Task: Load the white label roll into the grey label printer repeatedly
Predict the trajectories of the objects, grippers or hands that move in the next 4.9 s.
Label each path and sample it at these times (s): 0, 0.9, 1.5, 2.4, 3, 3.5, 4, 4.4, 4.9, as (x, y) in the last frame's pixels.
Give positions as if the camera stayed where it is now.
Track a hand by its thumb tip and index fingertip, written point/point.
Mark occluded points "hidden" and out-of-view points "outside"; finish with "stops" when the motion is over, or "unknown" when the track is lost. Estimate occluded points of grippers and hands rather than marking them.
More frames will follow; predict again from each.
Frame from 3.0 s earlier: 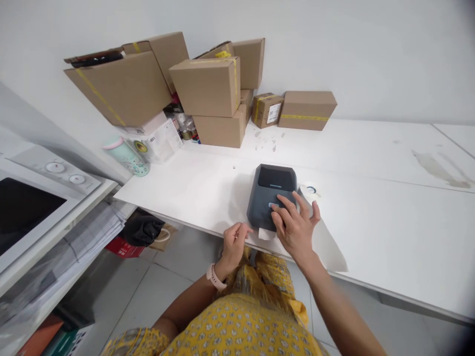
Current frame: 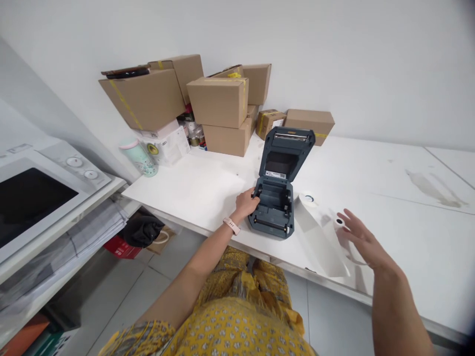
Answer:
large white label roll: (307, 203) (281, 197) (266, 193) (273, 198) (273, 199) hidden hidden hidden hidden
left hand: (256, 199)/(259, 189) (255, 199)/(259, 189) (253, 199)/(257, 192) (256, 199)/(260, 189) (290, 233)/(284, 215) (277, 263)/(278, 237) (262, 214)/(273, 202) (285, 213)/(296, 196) (287, 199)/(292, 188)

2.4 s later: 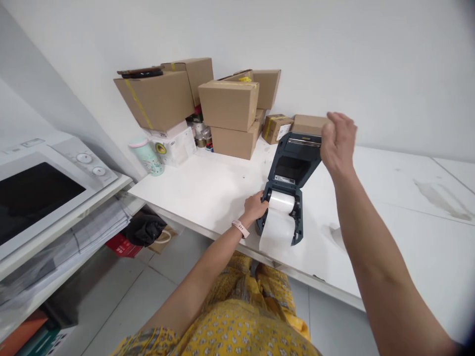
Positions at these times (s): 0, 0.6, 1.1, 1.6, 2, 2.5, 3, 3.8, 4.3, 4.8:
left hand: (265, 203)/(268, 192) (301, 239)/(293, 220) (287, 269)/(288, 242) (278, 219)/(289, 207) (299, 218)/(309, 202) (300, 204)/(305, 193) (277, 251)/(271, 259) (275, 246)/(267, 258) (256, 228)/(256, 222) (266, 221)/(261, 206)
right hand: (326, 128)/(320, 123) (319, 143)/(306, 140) (293, 222)/(289, 202) (287, 239)/(282, 221) (287, 237)/(284, 224) (288, 239)/(284, 224) (304, 222)/(291, 207) (291, 217)/(281, 215) (311, 231)/(309, 215) (307, 235)/(310, 218)

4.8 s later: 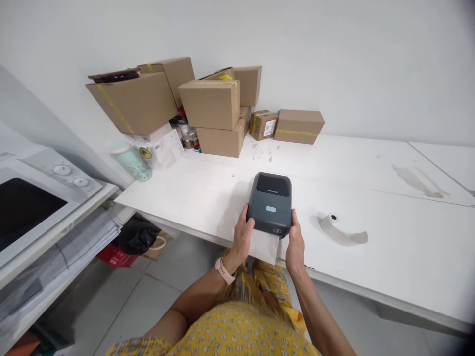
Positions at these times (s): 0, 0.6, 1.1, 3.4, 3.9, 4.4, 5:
grey label printer: (270, 204) (271, 195) (272, 191) (272, 197) stops
small white label roll: (332, 220) (332, 220) hidden hidden hidden hidden (271, 199)
left hand: (251, 217)/(247, 203) (252, 192)/(251, 185) (254, 199)/(253, 190) stops
right hand: (293, 227)/(295, 211) (286, 164)/(304, 139) (279, 154)/(290, 131) unknown

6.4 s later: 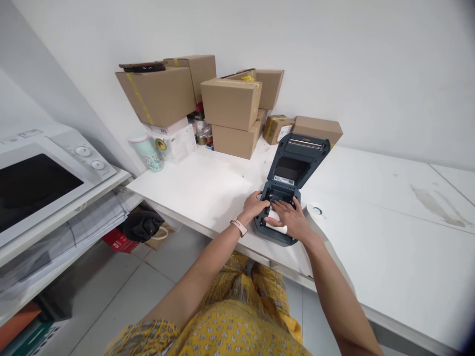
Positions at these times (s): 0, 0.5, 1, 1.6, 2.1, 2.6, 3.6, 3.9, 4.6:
left hand: (267, 203)/(265, 194) (268, 203)/(265, 194) (268, 204)/(265, 194) (269, 204)/(265, 195) (270, 204)/(267, 195) (275, 233)/(259, 208) (260, 229)/(251, 208) (293, 199)/(297, 181) (261, 223)/(261, 236)
right hand: (268, 218)/(270, 205) (271, 218)/(271, 207) (262, 238)/(270, 215) (265, 238)/(268, 221) (267, 240)/(268, 224) (345, 165)/(355, 150) (293, 238)/(290, 224) (297, 242)/(290, 224) (294, 245)/(298, 225)

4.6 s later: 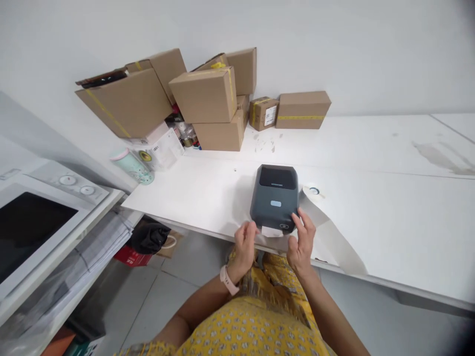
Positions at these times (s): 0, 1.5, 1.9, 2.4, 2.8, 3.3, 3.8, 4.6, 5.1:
grey label printer: (275, 198) (277, 194) (276, 189) stops
large white label roll: (312, 194) (312, 194) (312, 194) (312, 194) (312, 194) (312, 194) (312, 194) (312, 194) (305, 187)
small white label roll: (273, 197) (273, 197) (273, 197) (273, 197) (273, 197) (271, 196) (274, 189) (344, 204) (344, 203)
left hand: (255, 217)/(258, 231) (252, 212)/(251, 198) (261, 195)/(252, 184) (257, 197)/(256, 188) stops
right hand: (291, 234)/(292, 213) (295, 226)/(308, 206) (293, 171)/(320, 143) (290, 135)/(308, 105) (284, 165)/(277, 158) (274, 193)/(273, 193) (274, 192)/(273, 183) (338, 212)/(345, 196) unknown

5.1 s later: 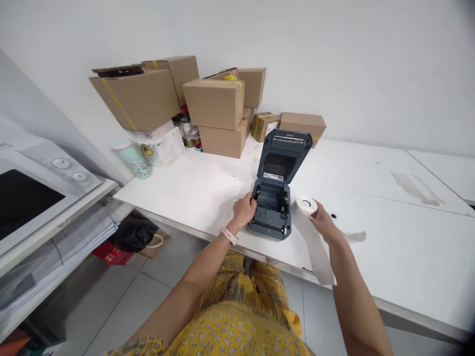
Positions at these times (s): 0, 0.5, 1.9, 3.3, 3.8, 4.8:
large white label roll: (299, 198) (292, 190) (269, 199) hidden hidden hidden
left hand: (252, 200)/(253, 193) (251, 200)/(253, 193) (252, 199)/(254, 188) (262, 259)/(275, 257) (287, 200)/(285, 182) (267, 242)/(259, 253)

